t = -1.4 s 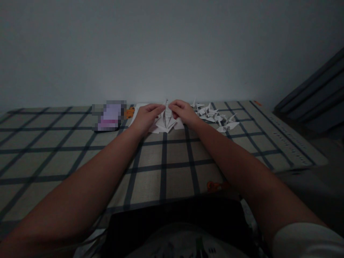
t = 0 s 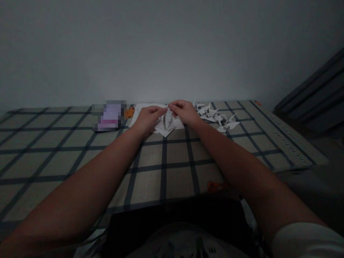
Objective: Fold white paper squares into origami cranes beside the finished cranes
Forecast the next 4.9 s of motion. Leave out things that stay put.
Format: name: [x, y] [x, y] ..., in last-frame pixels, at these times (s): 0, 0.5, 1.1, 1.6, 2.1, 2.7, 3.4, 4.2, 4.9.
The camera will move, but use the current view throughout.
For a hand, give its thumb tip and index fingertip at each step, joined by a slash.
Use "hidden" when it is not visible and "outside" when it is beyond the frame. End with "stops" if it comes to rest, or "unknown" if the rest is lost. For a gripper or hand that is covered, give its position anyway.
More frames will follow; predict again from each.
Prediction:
partly folded white paper crane: [167, 122] [167, 122] [167, 123] [169, 120] [170, 122] [170, 123] [168, 113] [167, 112] [170, 113]
left hand: [168, 109]/[166, 113] [168, 110]/[167, 114] [169, 112]/[167, 115] [167, 106]/[168, 112] [169, 110]/[168, 111] [169, 111]/[168, 113] [164, 105]/[166, 103] [164, 104]/[165, 104] [168, 108]/[169, 103]

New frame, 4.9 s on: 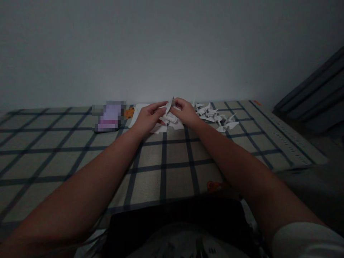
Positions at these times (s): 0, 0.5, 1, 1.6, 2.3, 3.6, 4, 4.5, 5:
left hand: [168, 109]/[169, 103] [169, 110]/[170, 105] [169, 110]/[171, 107] [169, 111]/[168, 105] [165, 107]/[165, 106] [167, 110]/[162, 110] [166, 109]/[162, 111] [167, 110]/[166, 113] [164, 105]/[164, 107]

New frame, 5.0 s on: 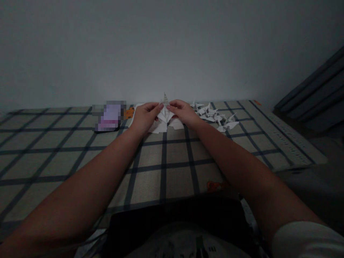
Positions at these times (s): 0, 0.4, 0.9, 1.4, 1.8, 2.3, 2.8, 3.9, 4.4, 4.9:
left hand: [164, 105]/[164, 107] [165, 107]/[165, 109] [166, 109]/[166, 106] [166, 110]/[164, 107] [167, 111]/[164, 102] [167, 111]/[164, 102] [168, 113]/[166, 102] [171, 112]/[166, 102] [173, 113]/[171, 105] [172, 114]/[169, 104]

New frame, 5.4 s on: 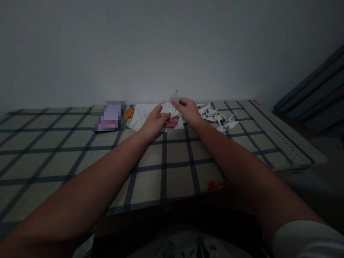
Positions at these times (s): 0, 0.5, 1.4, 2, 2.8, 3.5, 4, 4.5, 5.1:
partly folded white paper crane: [171, 108] [171, 108] [171, 107] [172, 106] [168, 113] [166, 113] [166, 116] [165, 119] [166, 112]
left hand: [173, 115]/[170, 108] [173, 117]/[172, 106] [172, 116]/[169, 107] [174, 115]/[170, 108] [165, 109]/[163, 104] [163, 107]/[159, 99] [167, 110]/[161, 100] [163, 102]/[163, 108] [164, 104]/[163, 112]
right hand: [170, 101]/[173, 106] [171, 100]/[174, 106] [171, 100]/[174, 106] [171, 99]/[175, 106] [169, 107]/[169, 100] [168, 106]/[169, 108] [167, 108]/[171, 113] [164, 115]/[169, 118] [166, 107]/[169, 110]

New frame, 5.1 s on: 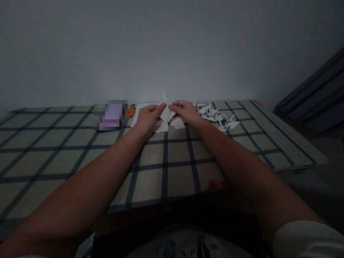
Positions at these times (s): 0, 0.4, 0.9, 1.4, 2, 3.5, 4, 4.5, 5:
partly folded white paper crane: [167, 112] [166, 109] [164, 108] [163, 109] [160, 108] [159, 110] [164, 100] [162, 108] [161, 113]
left hand: [165, 104]/[164, 111] [167, 105]/[163, 112] [167, 105]/[165, 109] [159, 100]/[158, 111] [156, 99]/[155, 113] [145, 94]/[147, 109] [152, 95]/[153, 102] unknown
right hand: [167, 107]/[170, 110] [165, 112]/[168, 115] [164, 115]/[169, 118] [163, 116]/[168, 120] [164, 116]/[170, 120] [163, 115]/[170, 121] [171, 104]/[177, 107] [164, 115]/[167, 114] [164, 125]/[159, 107]

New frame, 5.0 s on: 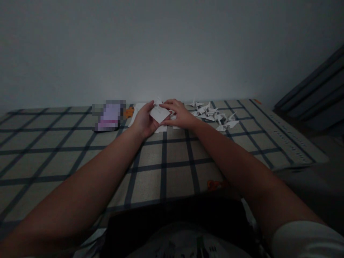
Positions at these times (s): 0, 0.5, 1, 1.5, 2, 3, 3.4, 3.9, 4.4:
partly folded white paper crane: [160, 113] [162, 112] stops
left hand: [154, 101]/[162, 102] [160, 103]/[164, 104] [167, 113]/[168, 105] [163, 109]/[163, 107] [165, 107]/[164, 109] [164, 106]/[163, 108] [166, 108]/[165, 112] [166, 111]/[166, 112] [165, 107]/[164, 111]
right hand: [162, 125]/[158, 107] [165, 113]/[162, 109] [166, 108]/[168, 112] [166, 109]/[165, 107] [168, 107]/[168, 108] [166, 107]/[164, 107] [164, 112]/[165, 107] [165, 113]/[169, 109] [166, 108]/[167, 108]

